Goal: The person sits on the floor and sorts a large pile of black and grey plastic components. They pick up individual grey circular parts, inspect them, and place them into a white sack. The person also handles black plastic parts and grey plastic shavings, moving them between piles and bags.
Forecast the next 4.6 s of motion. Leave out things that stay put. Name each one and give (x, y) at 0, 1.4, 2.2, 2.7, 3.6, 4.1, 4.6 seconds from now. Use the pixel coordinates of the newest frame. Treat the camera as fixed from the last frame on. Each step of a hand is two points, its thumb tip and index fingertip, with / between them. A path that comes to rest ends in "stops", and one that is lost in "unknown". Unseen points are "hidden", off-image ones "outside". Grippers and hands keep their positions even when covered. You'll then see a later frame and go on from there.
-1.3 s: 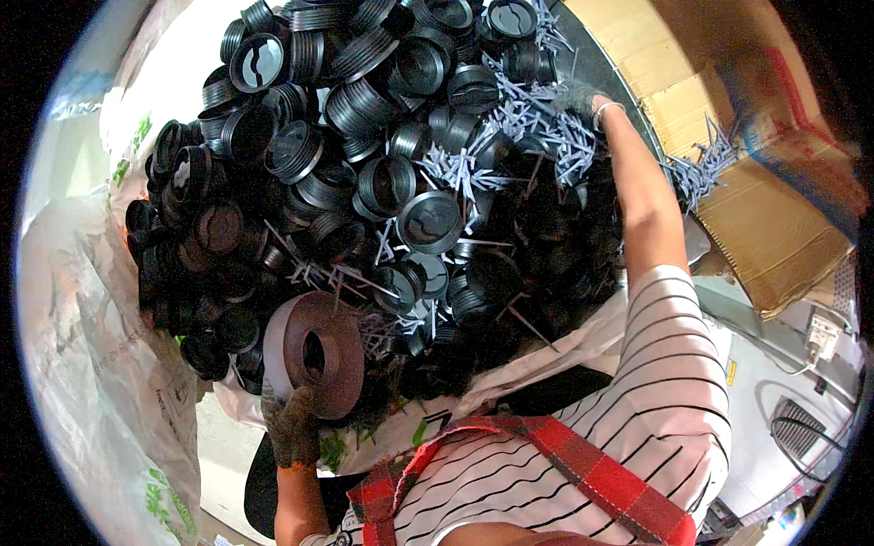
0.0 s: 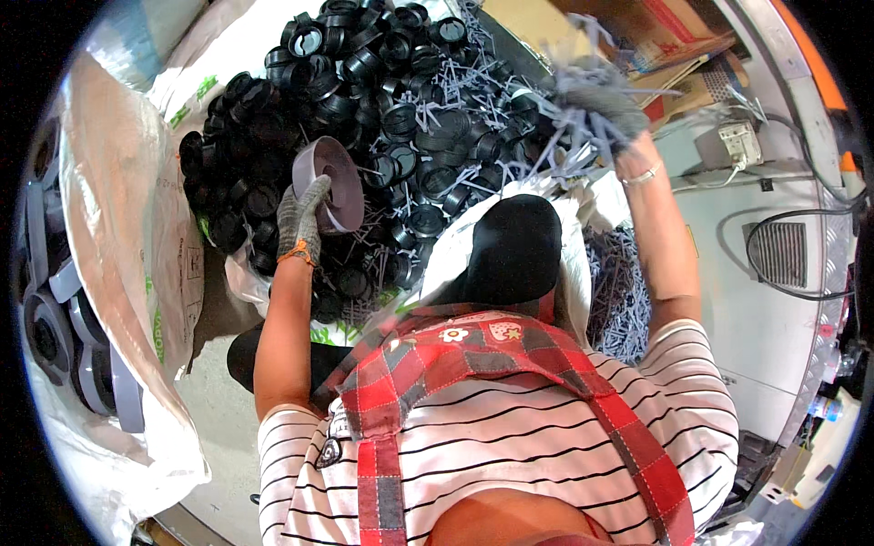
grey plastic ring: (329, 186) (318, 217) (297, 189) (267, 199) (267, 196) (272, 203) (282, 199)
bunch of grey plastic sprues: hidden (464, 100) (417, 137) (407, 97) hidden hidden hidden
left hand: (323, 177)/(313, 177) (303, 229)/(291, 230) (299, 196)/(285, 193) (269, 185)/(252, 195) (266, 182)/(244, 196) (272, 193)/(256, 200) (276, 198)/(267, 202)
right hand: (572, 96)/(571, 75) (450, 95)/(453, 97) (436, 138)/(436, 135) (429, 88)/(413, 84) (658, 280)/(669, 267) (412, 142)/(430, 115) (462, 111)/(461, 88)

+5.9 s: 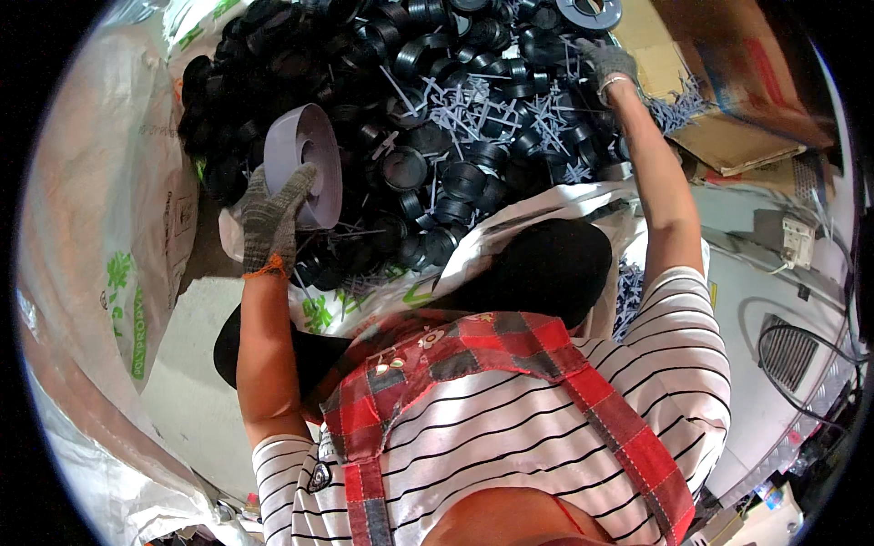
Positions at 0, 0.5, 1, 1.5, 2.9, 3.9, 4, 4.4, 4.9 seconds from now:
grey plastic ring: (305, 167) (305, 180) (305, 188) (306, 173) (296, 179) (329, 193) stops
bunch of grey plastic sprues: (467, 109) (467, 109) (467, 109) (515, 107) hidden hidden hidden hidden hidden
left hand: (308, 168)/(288, 163) (308, 180)/(287, 173) (303, 189)/(288, 175) (306, 180)/(290, 169) (306, 172)/(263, 135) (529, 376)/(530, 369) (534, 382)/(544, 375) (514, 303)/(524, 276) (506, 263)/(517, 226)
right hand: (577, 57)/(588, 55) (523, 135)/(537, 90) (528, 136)/(535, 125) (517, 119)/(518, 108) (669, 352)/(676, 332) (606, 388)/(623, 367) (630, 374)/(644, 358) (643, 207)/(648, 195) (600, 265)/(611, 251)

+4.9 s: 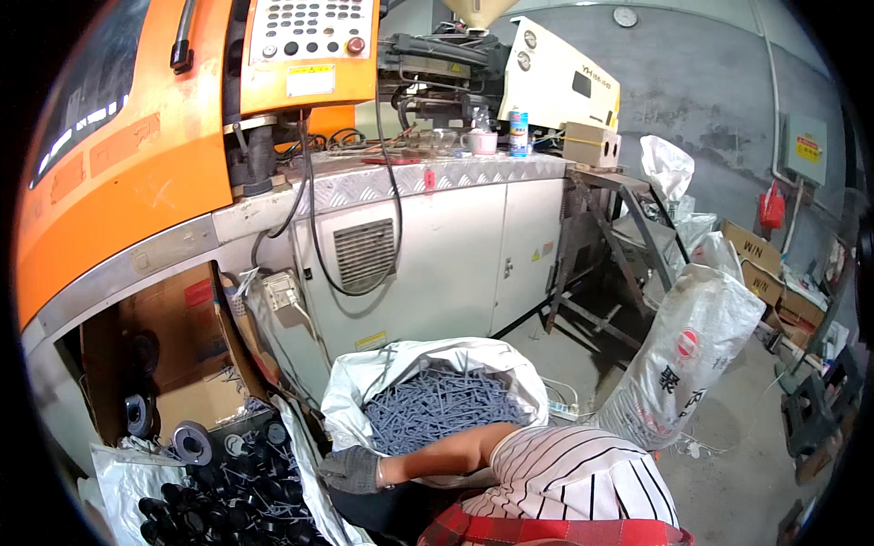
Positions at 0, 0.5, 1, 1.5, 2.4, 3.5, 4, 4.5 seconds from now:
tangle of grey plastic sprues: (243, 391) (243, 391) (243, 391) (243, 391) (237, 363) (195, 367) hidden hidden
left hand: (376, 527)/(346, 520) (379, 530)/(345, 523) outside outside (236, 509)/(234, 518) outside outside outside
right hand: (329, 482)/(323, 471) (327, 492)/(318, 481) (294, 476)/(292, 474) (259, 425)/(276, 415) (247, 391)/(235, 377) (187, 378)/(178, 357) (378, 381)/(351, 360) (245, 421)/(238, 402)

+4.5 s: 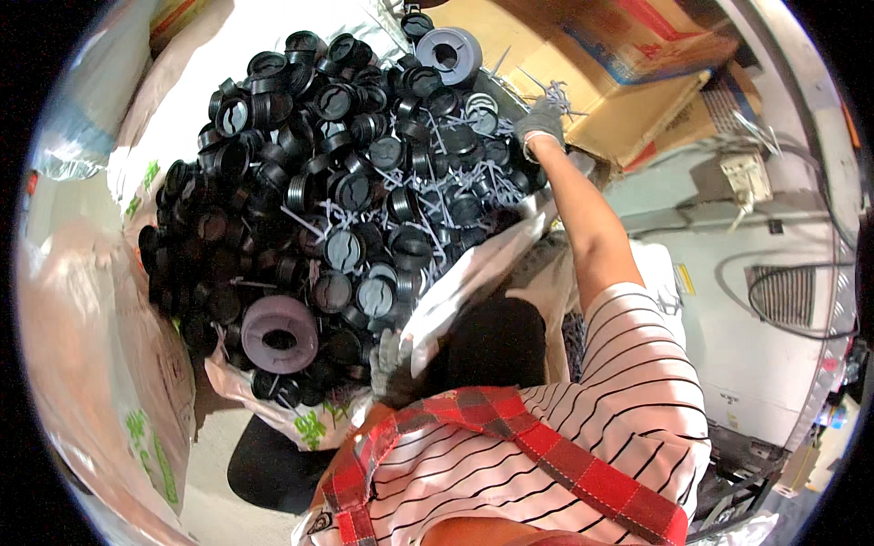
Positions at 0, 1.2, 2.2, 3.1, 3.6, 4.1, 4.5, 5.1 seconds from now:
white threaded cap: hidden hidden hidden hidden hidden (478, 160) (443, 96) (443, 96)
right hand: (517, 118)/(535, 99) (649, 333)/(654, 296) (454, 90)/(451, 79) (436, 156)/(449, 132) (409, 154)/(397, 136) (489, 107)/(478, 113) (358, 75)/(358, 66) (501, 167)/(513, 150)

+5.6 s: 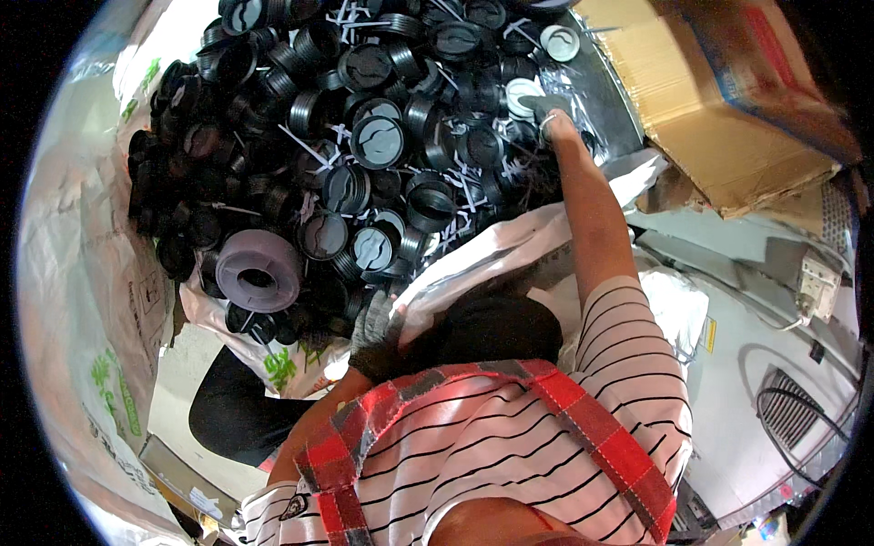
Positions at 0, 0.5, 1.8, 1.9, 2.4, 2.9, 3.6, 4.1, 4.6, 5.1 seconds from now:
bunch of grey plastic sprues: hidden hidden (530, 136) (527, 134) (545, 106) hidden hidden hidden hidden hidden
white threaded cap: (523, 96) (310, 81) stops
left hand: (405, 333)/(401, 307) (411, 337)/(400, 311) (413, 334)/(404, 306) (412, 336)/(404, 307) (409, 320)/(407, 290) (417, 322)/(409, 287) (411, 332)/(404, 302) stops
right hand: (524, 105)/(532, 103) (546, 42)/(544, 24) (526, 135)/(516, 130) (520, 135)/(514, 132) (526, 73)/(523, 81) (647, 381)/(658, 359) (537, 126)/(540, 116) (557, 141)/(561, 125) (523, 145)/(523, 143) (483, 152)/(485, 154)

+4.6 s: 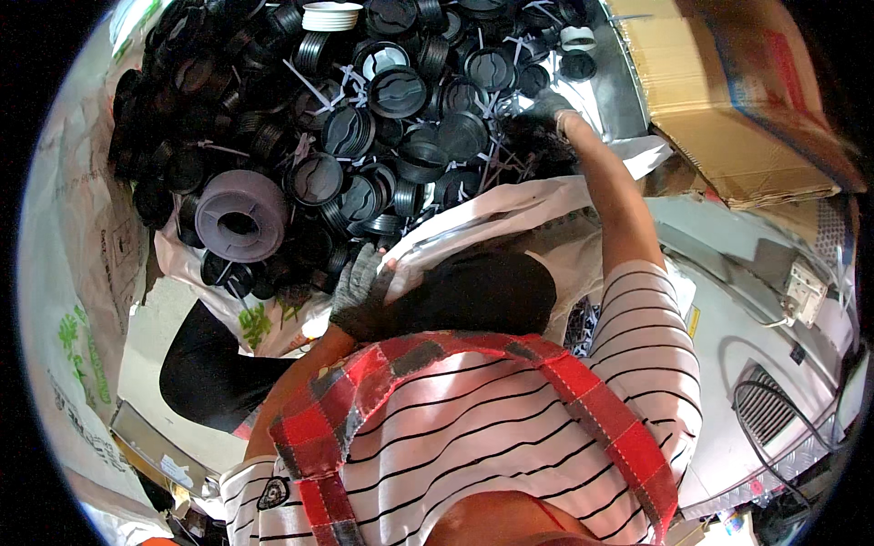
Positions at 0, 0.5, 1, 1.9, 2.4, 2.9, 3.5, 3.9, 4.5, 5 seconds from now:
bunch of grey plastic sprues: hidden hidden (477, 126) (395, 111) (491, 84) (595, 123) hidden hidden hidden hidden
bunch of grey plastic sprues: hidden hidden hidden hidden hidden hidden (396, 189) (396, 189) (385, 124) (383, 106)
black threaded cap: hidden hidden hidden (396, 281) (396, 281) (396, 281) (385, 240) hidden hidden hidden
left hand: (395, 290)/(391, 259) (395, 289)/(393, 260) (395, 288)/(395, 260) (397, 280)/(396, 247) (411, 277)/(384, 227) (413, 263)/(395, 211) (409, 229)/(390, 185) (324, 254)/(305, 222) (267, 261)/(251, 229) (294, 271)/(281, 228)
right hand: (525, 116)/(525, 115) (484, 117)/(484, 120) (485, 135)/(484, 133) (417, 97)/(409, 91) (488, 54)/(493, 43) (605, 131)/(592, 104) (566, 241)/(574, 210) (454, 79)/(453, 65) (417, 137)/(439, 60) (413, 123)/(418, 67)

